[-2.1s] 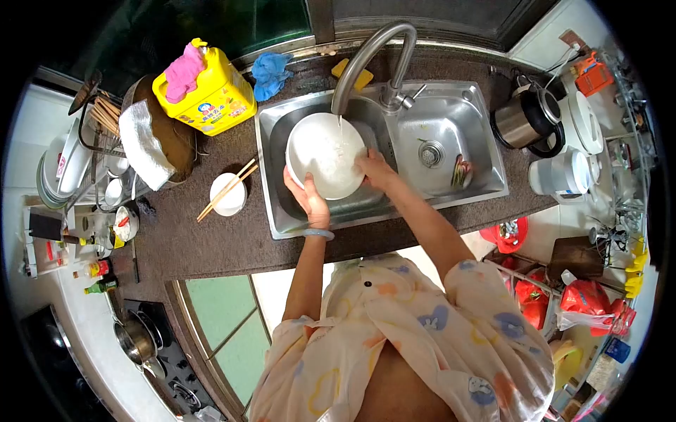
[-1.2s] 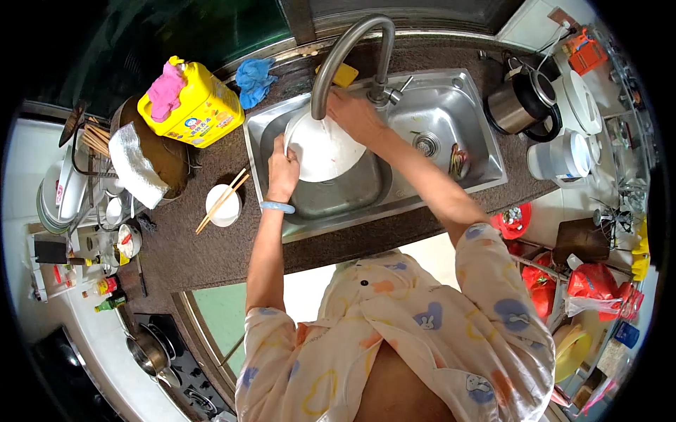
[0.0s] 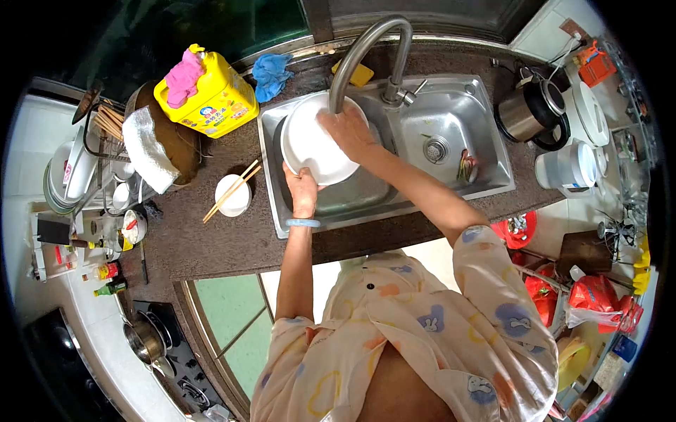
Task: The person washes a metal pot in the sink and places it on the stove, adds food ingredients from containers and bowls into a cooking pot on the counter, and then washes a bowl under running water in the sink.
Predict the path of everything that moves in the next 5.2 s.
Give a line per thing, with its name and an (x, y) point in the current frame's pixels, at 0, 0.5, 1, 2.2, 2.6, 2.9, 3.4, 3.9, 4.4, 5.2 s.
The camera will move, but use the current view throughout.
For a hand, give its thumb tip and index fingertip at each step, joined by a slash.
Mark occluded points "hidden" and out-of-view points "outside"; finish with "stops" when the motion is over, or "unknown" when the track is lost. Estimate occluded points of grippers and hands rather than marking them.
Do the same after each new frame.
large white ceramic bowl: (323, 139) (337, 145) (334, 147) (330, 151) (334, 138) (344, 136) (331, 139) (345, 159) (338, 159) (328, 157)
left hand: (307, 169)/(296, 155) (323, 176)/(328, 169) (323, 175)/(323, 166) (312, 171)/(297, 158) (312, 156)/(292, 137) (309, 143)/(319, 137) (317, 139)/(320, 133) (344, 168)/(348, 161) (333, 160)/(338, 156) (300, 173)/(309, 162)
right hand: (331, 127)/(327, 116) (317, 169)/(311, 159) (345, 157)/(343, 152) (342, 106)/(338, 112) (358, 122)/(355, 120) (378, 131)/(370, 130) (378, 163)/(373, 166) (338, 135)/(333, 121) (327, 145)/(318, 131) (354, 130)/(340, 138)

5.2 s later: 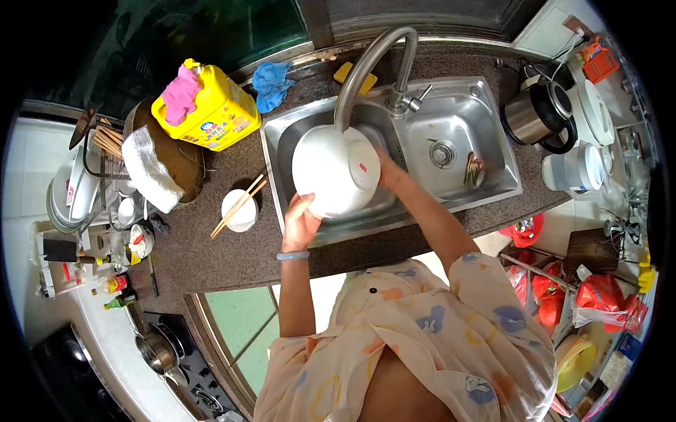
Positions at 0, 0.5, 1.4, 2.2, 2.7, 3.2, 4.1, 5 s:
large white ceramic bowl: (335, 171) (341, 168) (336, 180) (328, 170) (342, 171) (324, 164) (311, 166) (314, 171)
left hand: (307, 191)/(315, 178) (304, 153)/(320, 159) (300, 164)/(317, 180) (283, 185)/(296, 172) (295, 151)/(318, 149) (284, 161)/(302, 153) (263, 167)/(279, 153) (272, 171)/(289, 164)
right hand: (360, 141)/(346, 148) (347, 126)/(339, 120) (317, 153)/(308, 138) (361, 152)/(341, 153) (362, 126)/(351, 124) (351, 180)/(360, 156) (362, 158)/(363, 144) (356, 168)/(354, 157)

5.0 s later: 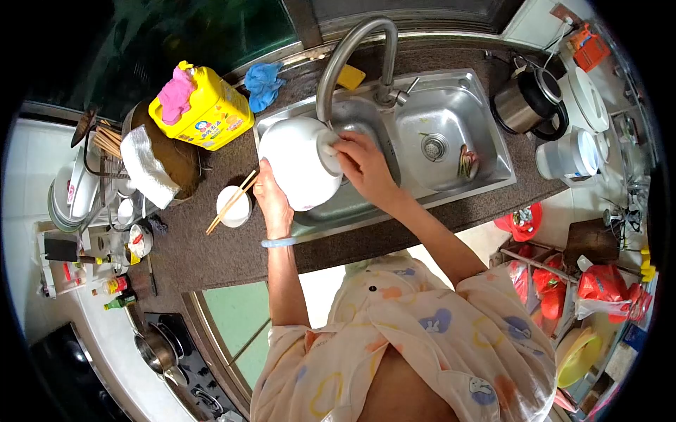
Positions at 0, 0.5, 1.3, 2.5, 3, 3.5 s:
large white ceramic bowl: (301, 162) (315, 169) (317, 168) (330, 171) (325, 165) (334, 164)
left hand: (260, 163)/(277, 157) (272, 164)/(291, 159) (283, 165)/(304, 161) (304, 160)/(309, 183) (279, 172)/(299, 167) (303, 147)/(312, 149)
right hand: (341, 157)/(338, 147) (348, 136)/(342, 128) (338, 157)/(334, 140) (328, 135)/(319, 122) (358, 142)/(341, 145) (328, 121)/(329, 109)

